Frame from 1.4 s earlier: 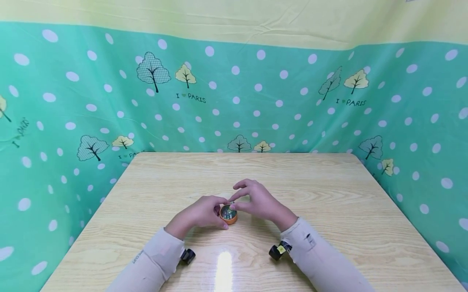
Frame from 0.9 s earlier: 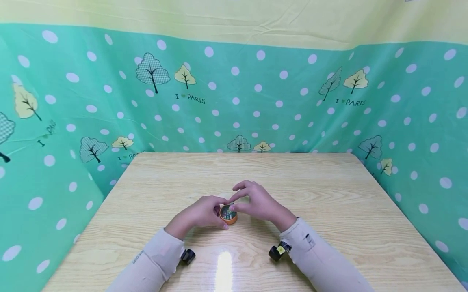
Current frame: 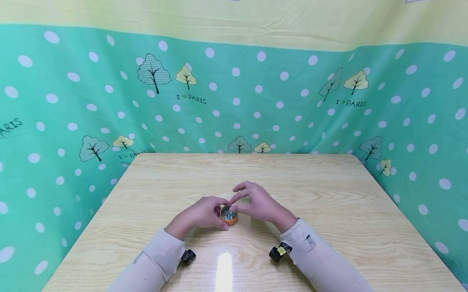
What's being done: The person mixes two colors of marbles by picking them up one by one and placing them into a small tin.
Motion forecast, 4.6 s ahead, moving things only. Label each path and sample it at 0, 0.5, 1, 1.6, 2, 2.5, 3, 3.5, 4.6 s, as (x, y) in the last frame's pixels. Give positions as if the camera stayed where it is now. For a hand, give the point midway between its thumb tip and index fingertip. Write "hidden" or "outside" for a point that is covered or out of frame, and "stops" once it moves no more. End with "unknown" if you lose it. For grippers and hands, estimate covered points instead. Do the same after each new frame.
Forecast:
right hand: (228, 209) (231, 210) (235, 212) (245, 215) (254, 216) (270, 218) (287, 218) (293, 223) (293, 223)

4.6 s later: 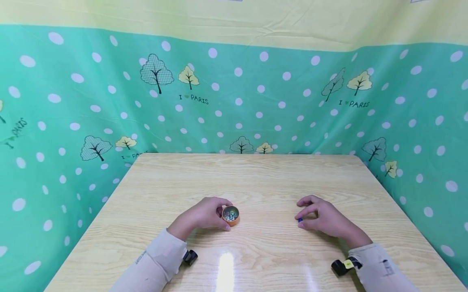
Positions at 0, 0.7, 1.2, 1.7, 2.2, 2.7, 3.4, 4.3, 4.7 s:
dark blue marble: (300, 220) (300, 219) (300, 219) (297, 216) (289, 209) (280, 204) (265, 199) (242, 200) (235, 203)
right hand: (296, 224) (295, 224) (295, 223) (293, 221) (285, 214) (276, 208) (261, 203) (238, 205) (231, 209)

